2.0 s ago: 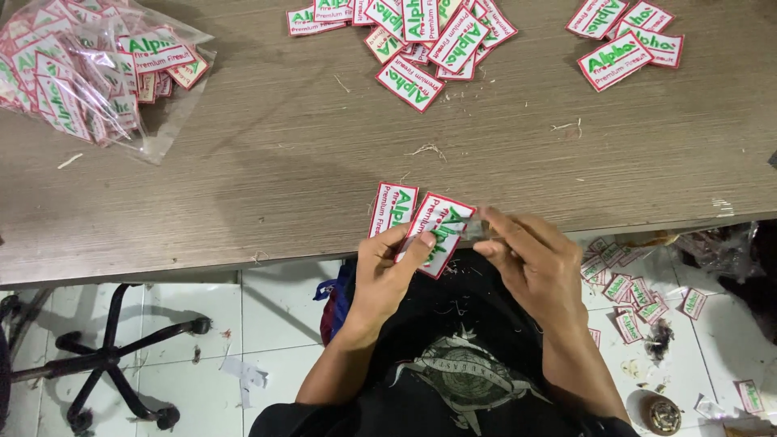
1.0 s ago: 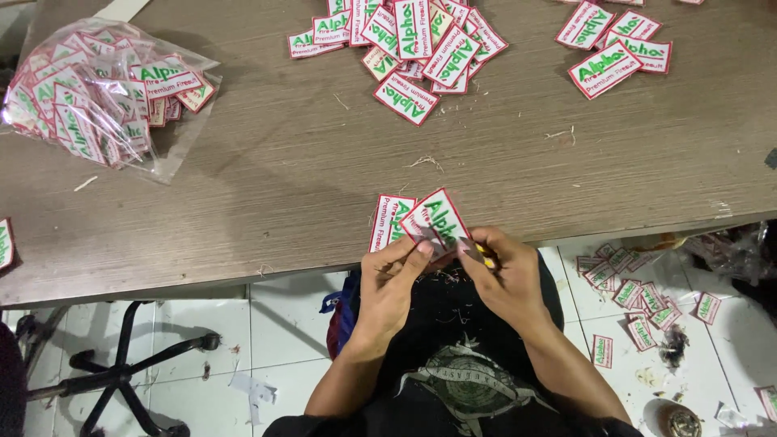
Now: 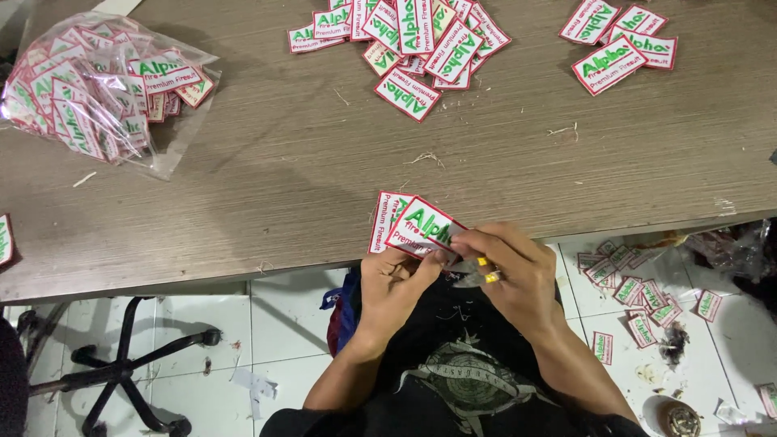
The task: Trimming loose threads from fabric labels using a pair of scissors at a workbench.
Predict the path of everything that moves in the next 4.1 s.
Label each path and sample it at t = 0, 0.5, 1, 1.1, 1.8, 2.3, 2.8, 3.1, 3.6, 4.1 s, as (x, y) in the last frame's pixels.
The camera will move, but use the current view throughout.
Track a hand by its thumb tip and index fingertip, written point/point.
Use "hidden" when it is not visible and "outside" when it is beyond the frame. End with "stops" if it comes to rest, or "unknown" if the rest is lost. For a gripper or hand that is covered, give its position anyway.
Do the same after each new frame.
red-bordered Alpha fabric label: (429, 233) (428, 229) (423, 229) (423, 229) (444, 235) (442, 236) (447, 245) (443, 253) (439, 256) (440, 260)
yellow-handled thread snips: (481, 263) (513, 270) (482, 250) (483, 253) (487, 244) (512, 237) (491, 233) (491, 251) (480, 245) (474, 251)
left hand: (449, 251)/(444, 249) (438, 246)/(437, 251) (433, 256)/(429, 244) (432, 258)/(426, 247) (447, 261)/(443, 256) (445, 260)/(443, 259) (447, 261)/(444, 268) (449, 256)/(445, 274) (442, 256)/(432, 280) (443, 259)/(428, 283)
right hand: (464, 241)/(451, 240) (483, 273)/(482, 261) (465, 255)/(489, 246) (467, 255)/(487, 254) (441, 275)/(468, 237) (480, 237)/(479, 239) (476, 232)/(467, 236) (468, 244)/(468, 259) (470, 251)/(483, 225) (466, 255)/(474, 234)

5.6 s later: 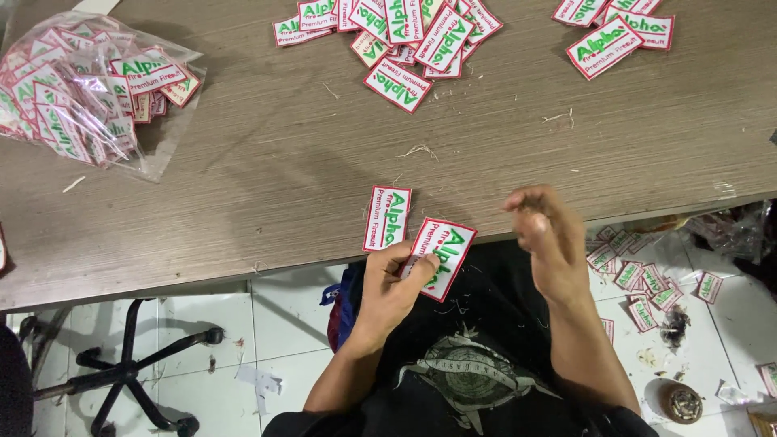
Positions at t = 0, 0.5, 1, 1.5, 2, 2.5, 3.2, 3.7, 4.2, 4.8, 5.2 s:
red-bordered Alpha fabric label: (439, 259) (452, 243) (482, 206) (464, 235) (456, 244) (454, 252) (463, 252) (462, 230) (462, 228) (468, 244) (473, 243)
yellow-handled thread snips: hidden (516, 233) (558, 215) (504, 246) (466, 243) (467, 247) (469, 249) (472, 249) (472, 249) (483, 251) (464, 249)
left hand: (436, 255)/(423, 285) (374, 214)/(410, 211) (389, 224)/(407, 208) (427, 237)/(430, 228) (420, 240)/(430, 238) (422, 250)/(433, 256) (435, 257)/(436, 250) (431, 248)/(431, 240) (432, 246)/(431, 238) (435, 252)/(440, 247) (433, 252)/(438, 243)
right hand: (538, 208)/(508, 204) (483, 232)/(494, 254) (520, 205)/(524, 223) (474, 254)/(506, 233) (456, 250)/(475, 239) (455, 255)/(470, 241) (468, 251)/(479, 243) (459, 249)/(480, 240) (462, 250)/(481, 243) (467, 257)/(485, 239) (465, 260)/(479, 248)

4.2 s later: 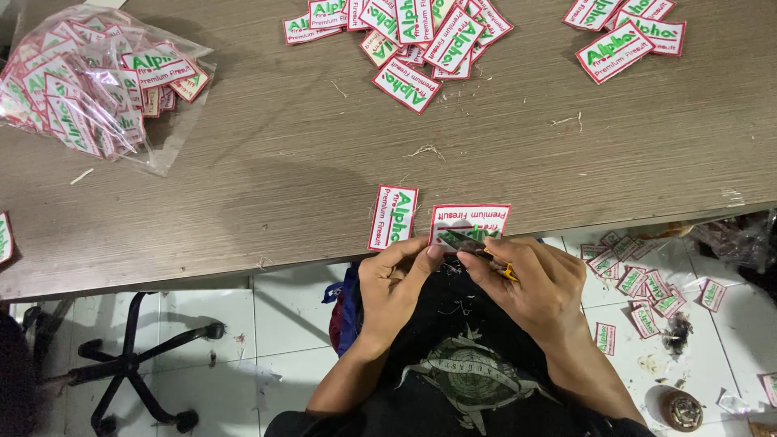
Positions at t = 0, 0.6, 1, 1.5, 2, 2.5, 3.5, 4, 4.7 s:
red-bordered Alpha fabric label: (469, 229) (474, 245) (479, 244) (477, 241) (455, 247) (452, 241) (435, 229) stops
yellow-handled thread snips: (478, 250) (489, 252) (470, 250) (487, 245) (516, 245) (517, 236) (482, 243) (478, 245) (468, 247)
left hand: (437, 247)/(437, 238) (441, 252)/(446, 248) (439, 253)/(444, 243) (435, 248)/(438, 239) (431, 229)/(431, 223) (459, 249)/(456, 259) (445, 229)/(430, 268) (442, 238)/(425, 276) (439, 243)/(428, 265)
right hand: (468, 251)/(488, 245) (472, 258)/(491, 241) (470, 261)/(484, 249) (480, 251)/(493, 242) (487, 243)/(494, 254) (489, 230)/(489, 242) (468, 247)/(486, 245) (465, 251)/(485, 254) (460, 257)/(478, 258)

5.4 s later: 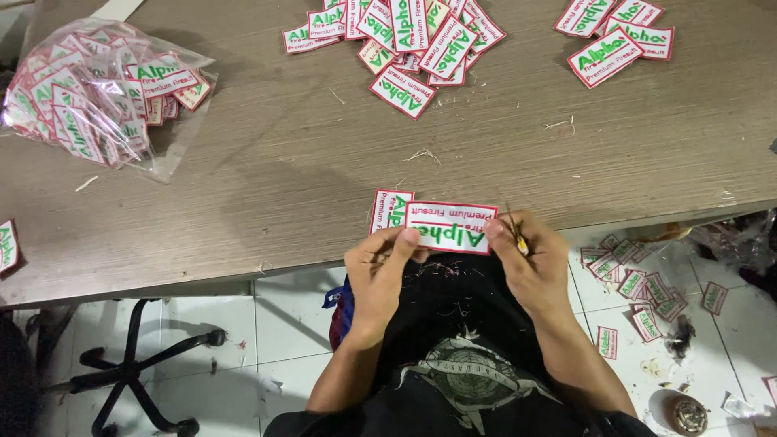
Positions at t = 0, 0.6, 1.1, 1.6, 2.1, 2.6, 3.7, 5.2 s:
red-bordered Alpha fabric label: (452, 228) (477, 215) (455, 234) (453, 261) (456, 267) (462, 272) (458, 245) (439, 259)
yellow-handled thread snips: (516, 233) (546, 219) (522, 230) (476, 239) (470, 243) (465, 241) (520, 227) (491, 236)
left hand: (418, 228)/(424, 237) (374, 223)/(353, 193) (442, 236)/(438, 219) (446, 244)/(442, 249) (450, 248)/(443, 263) (462, 252)/(441, 279) (432, 246)/(430, 241) (439, 250)/(433, 203)
right hand: (492, 221)/(490, 236) (519, 209)/(515, 226) (485, 219)/(485, 234) (487, 239)/(480, 247) (481, 241)/(482, 257) (478, 235)/(482, 256) (500, 223)/(497, 235) (470, 239)/(491, 235)

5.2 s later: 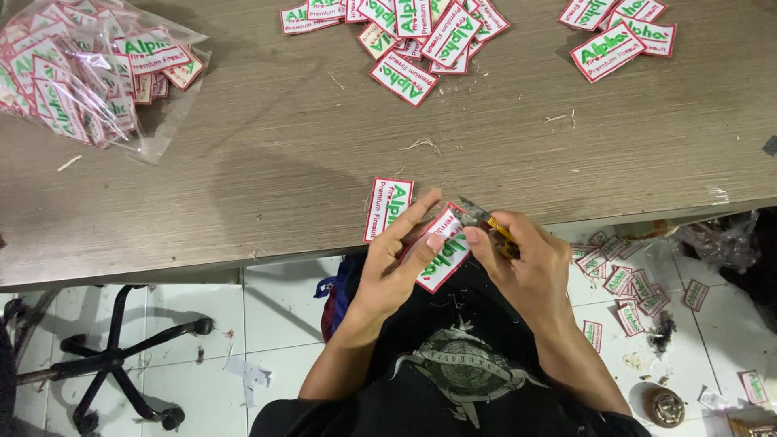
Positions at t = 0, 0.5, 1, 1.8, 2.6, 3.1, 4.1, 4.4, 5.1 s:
red-bordered Alpha fabric label: (439, 248) (442, 249) (450, 201) (410, 47) stops
red-bordered Alpha fabric label: (388, 209) (388, 209) (388, 209) (398, 194) (431, 193) (431, 200) (439, 195) (449, 195) (459, 196)
yellow-handled thread snips: (492, 226) (484, 221) (486, 183) (446, 179) (500, 174) (497, 187) (499, 194) (509, 191) (522, 196)
left hand: (441, 238)/(435, 191) (452, 240)/(444, 214) (344, 206)/(348, 203) (366, 177)/(371, 177) (435, 199)/(437, 189) (427, 192)/(414, 210) (424, 197)/(416, 192) (347, 177)/(343, 141) (352, 186)/(331, 149)
right hand: (471, 229)/(492, 224) (483, 225)/(492, 229) (466, 171)/(471, 186) (419, 185)/(435, 176) (458, 191)/(465, 165) (451, 202)/(459, 176) (453, 197)/(462, 208) (472, 185)/(480, 212) (485, 186)/(491, 220)

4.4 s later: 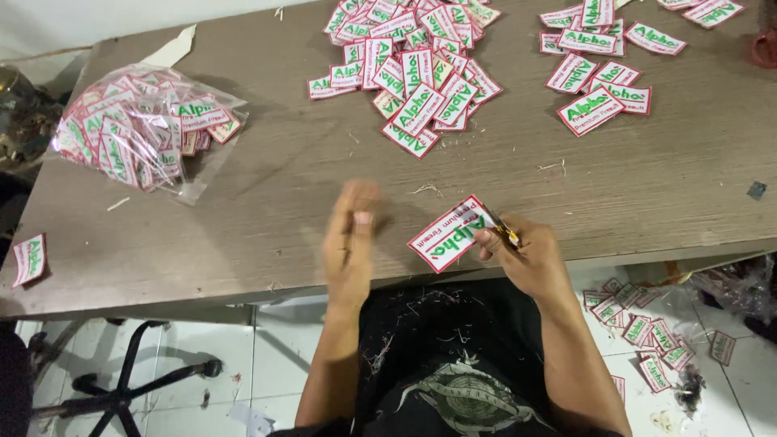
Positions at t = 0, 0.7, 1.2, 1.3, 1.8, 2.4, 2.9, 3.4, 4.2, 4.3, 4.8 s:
red-bordered Alpha fabric label: (452, 234) (461, 236) (424, 254) (425, 254) (435, 260) (439, 267) (443, 271) (444, 274) (445, 279) stops
yellow-handled thread snips: (505, 231) (517, 235) (506, 231) (477, 242) hidden hidden hidden hidden hidden hidden hidden
left hand: (362, 217)/(359, 187) (365, 226)/(348, 194) (434, 251)/(417, 232) (437, 249)/(420, 221) (441, 247)/(430, 242) (448, 253)/(434, 251) (454, 257)/(439, 257) (456, 258)/(440, 262) (461, 263)/(441, 269) stops
right hand: (471, 225)/(480, 250) (483, 226)/(491, 257) (521, 218)/(488, 232) (484, 247)/(465, 267) (465, 241)/(456, 276) (466, 251)/(460, 283) stops

